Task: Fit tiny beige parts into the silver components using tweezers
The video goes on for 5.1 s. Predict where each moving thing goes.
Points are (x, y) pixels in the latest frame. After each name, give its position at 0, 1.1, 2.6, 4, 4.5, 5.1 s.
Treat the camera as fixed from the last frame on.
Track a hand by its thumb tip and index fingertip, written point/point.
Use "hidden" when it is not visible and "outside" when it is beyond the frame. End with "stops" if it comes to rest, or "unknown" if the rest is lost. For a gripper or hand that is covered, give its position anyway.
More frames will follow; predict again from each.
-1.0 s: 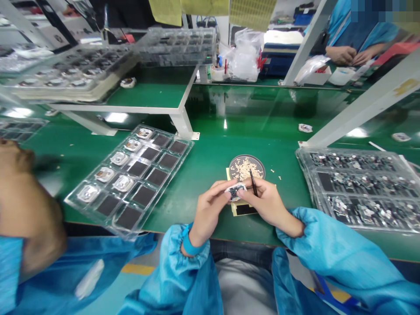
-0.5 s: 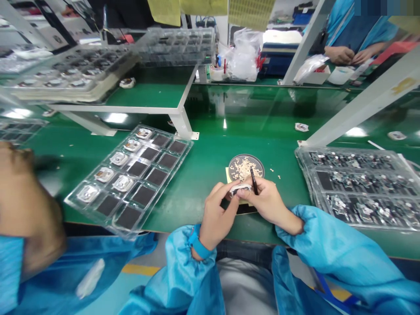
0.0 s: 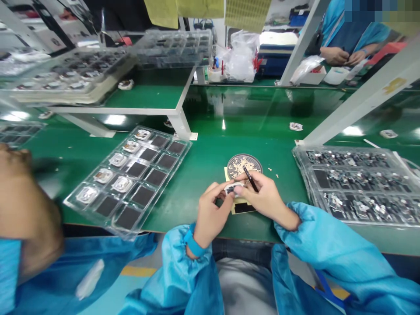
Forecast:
black tweezers: (251, 179) (258, 173) (252, 184) (256, 186) (258, 188) (258, 182)
silver-white square component: (233, 187) (242, 170) (204, 127) stops
silver-white square component: (296, 127) (296, 127) (232, 181) (226, 200) stops
left hand: (233, 193)/(236, 183) (240, 172)/(246, 163) (234, 171)/(234, 168) (229, 199)/(238, 191) (229, 199)/(238, 189) (227, 189)/(231, 185)
right hand: (235, 187)/(236, 183) (252, 175)/(251, 174) (241, 195)/(241, 192) (242, 195)/(241, 192) (243, 199)/(241, 194) (245, 192)/(247, 190)

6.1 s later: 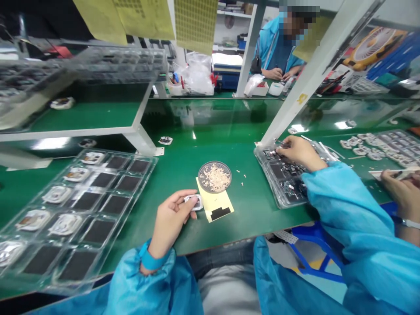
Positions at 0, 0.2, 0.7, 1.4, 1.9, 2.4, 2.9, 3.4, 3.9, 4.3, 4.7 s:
black tweezers: (281, 144) (276, 144) (220, 183) (215, 185) (216, 184) (220, 184) (219, 184) (220, 183) (217, 183) (217, 190) (218, 183)
silver-white square component: (193, 202) (197, 204) (189, 202) (189, 193) (191, 191) (190, 193) (190, 194) (197, 192) (199, 193) (196, 196) (200, 184)
small dark circuit board: hidden (269, 152) (204, 194) (203, 193) (203, 192) (202, 194) (203, 195) (208, 195) (206, 195) hidden hidden
left hand: (198, 197)/(196, 192) (204, 198)/(203, 193) (194, 193)/(198, 191) (203, 201)/(200, 185) (204, 200)/(201, 184) (204, 201)/(201, 185) (207, 203)/(203, 187) (208, 199)/(209, 186) (206, 198)/(208, 187) (204, 201)/(208, 190) (205, 186)/(211, 180)
right hand: (278, 150)/(282, 146) (268, 152)/(268, 150) (208, 196)/(211, 192) (204, 193)/(212, 199) (204, 193)/(213, 199) (205, 194)/(212, 191) (205, 195)/(206, 189) (205, 195)/(211, 195) (203, 196)/(208, 192) (209, 198)/(208, 195) (214, 186)/(211, 184)

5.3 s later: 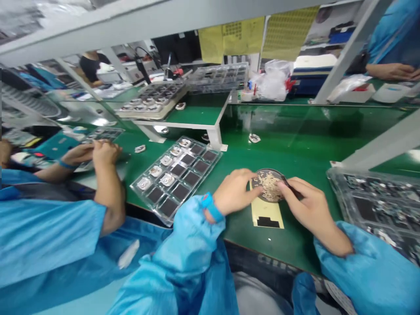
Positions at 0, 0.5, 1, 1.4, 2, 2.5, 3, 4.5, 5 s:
black tweezers: (293, 188) (281, 190) (284, 198) (277, 202) (290, 196) (277, 201) (288, 197) (283, 206) (302, 194)
silver-white square component: (167, 180) (167, 182) (178, 176) (253, 198) (252, 203) (251, 204) (253, 204) (253, 204) (261, 194)
left hand: (263, 188)/(260, 176) (167, 182)/(166, 177) (183, 174)/(185, 167) (252, 195)/(258, 191) (255, 198)/(255, 196) (257, 202)/(252, 198) (257, 202)/(254, 198) (256, 196)/(252, 197) (261, 196)/(254, 189)
right hand: (278, 186)/(277, 189) (275, 192)/(274, 192) (275, 203)/(274, 202) (269, 207)/(268, 205) (280, 200)/(280, 200) (268, 205)/(267, 204) (280, 201)/(280, 197) (273, 211)/(271, 205) (286, 192)/(291, 191)

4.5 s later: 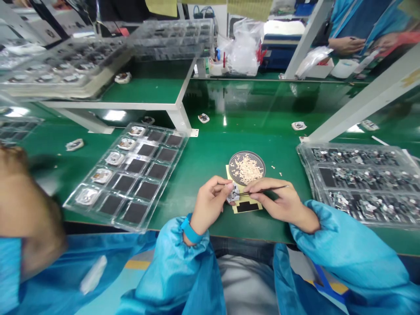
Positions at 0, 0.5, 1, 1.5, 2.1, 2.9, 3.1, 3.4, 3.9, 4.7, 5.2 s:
black tweezers: (262, 191) (280, 176) (306, 160) (324, 149) (268, 170) (256, 177) (256, 177) (256, 178) (256, 177) (254, 176) (256, 182)
silver-white square component: (232, 193) (237, 182) (234, 189) (231, 189) (231, 185) (236, 184) (236, 185) (236, 183) (237, 184) (240, 182) (236, 184)
small dark circuit board: hidden hidden hidden (316, 154) (248, 172) (238, 185) (238, 185) (237, 184) (236, 185) (238, 186) hidden
left hand: (234, 184)/(231, 185) (239, 184)/(232, 176) (243, 190)/(238, 183) (243, 190)/(237, 182) (225, 180)/(231, 176) (240, 193)/(236, 174) (239, 191)/(235, 174) (239, 191)/(234, 174) (241, 194)/(238, 177) (241, 189)/(242, 177) (237, 188)/(241, 179)
right hand: (253, 197)/(250, 192) (264, 176)/(269, 174) (367, 154)/(359, 156) (318, 153)/(321, 150) (254, 173)/(252, 162) (241, 184)/(248, 196) (241, 184)/(248, 194) (241, 184)/(247, 184) (240, 186)/(242, 178) (236, 185)/(239, 187) (245, 186)/(243, 182)

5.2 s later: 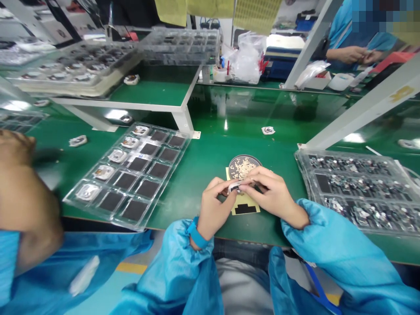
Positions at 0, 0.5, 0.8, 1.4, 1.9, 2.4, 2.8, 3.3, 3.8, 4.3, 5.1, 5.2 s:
black tweezers: (255, 185) (249, 186) (261, 171) (272, 167) (254, 188) (253, 188) (260, 186) (257, 188) (259, 189) (256, 190) (354, 196) (359, 198)
silver-white square component: (235, 186) (235, 187) (235, 156) (221, 124) stops
silver-white square component: (268, 130) (268, 130) (268, 130) (264, 129) (234, 172) (228, 202) (230, 196) (229, 196) (228, 197) (227, 198) (248, 196) (249, 198)
left hand: (236, 190)/(240, 181) (237, 189)/(243, 180) (232, 157)/(234, 148) (265, 135)/(261, 128) (233, 170)/(230, 162) (231, 197)/(235, 193) (231, 195)/(235, 191) (230, 195)/(237, 190) (229, 195)/(237, 190) (229, 197)/(236, 190) (239, 194)/(236, 182) (243, 196)/(239, 181)
right hand: (243, 188)/(242, 184) (245, 189)/(240, 185) (257, 172)/(254, 174) (269, 171)/(264, 183) (248, 192)/(247, 192) (247, 193)/(246, 193) (253, 191)/(251, 187) (248, 194)/(246, 190) (248, 196)/(246, 191) (250, 195)/(248, 194) (336, 204)/(341, 191) (335, 207)/(343, 193)

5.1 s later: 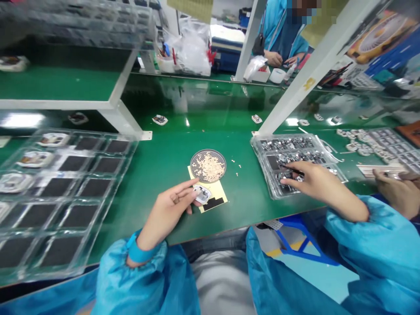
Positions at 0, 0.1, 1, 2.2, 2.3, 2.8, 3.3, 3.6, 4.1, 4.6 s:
black tweezers: (293, 169) (295, 170) (216, 180) (216, 174) (215, 174) (213, 176) (217, 174) (216, 174) (220, 176) (215, 180)
silver-white square component: (203, 194) (204, 195) (195, 190) (197, 186) (197, 186) (199, 187) (204, 184) (203, 183) (198, 187) (197, 183)
small dark circuit board: (286, 176) (286, 176) (201, 187) (198, 186) (198, 186) (198, 188) (203, 186) hidden hidden hidden
left hand: (200, 192)/(199, 180) (204, 193)/(202, 179) (188, 184)/(196, 180) (201, 192)/(197, 177) (201, 192)/(197, 177) (201, 193)/(201, 178) (203, 190)/(206, 183) (202, 188)/(204, 182) (199, 192)/(203, 182) (199, 187)/(204, 178)
right hand: (282, 179)/(285, 167) (282, 181)/(286, 168) (207, 189)/(205, 186) (201, 185)/(210, 184) (201, 186)/(208, 179) (199, 190)/(202, 180) (202, 186)/(214, 186) (200, 185)/(211, 185) (206, 183)/(207, 180) (208, 184)/(203, 181)

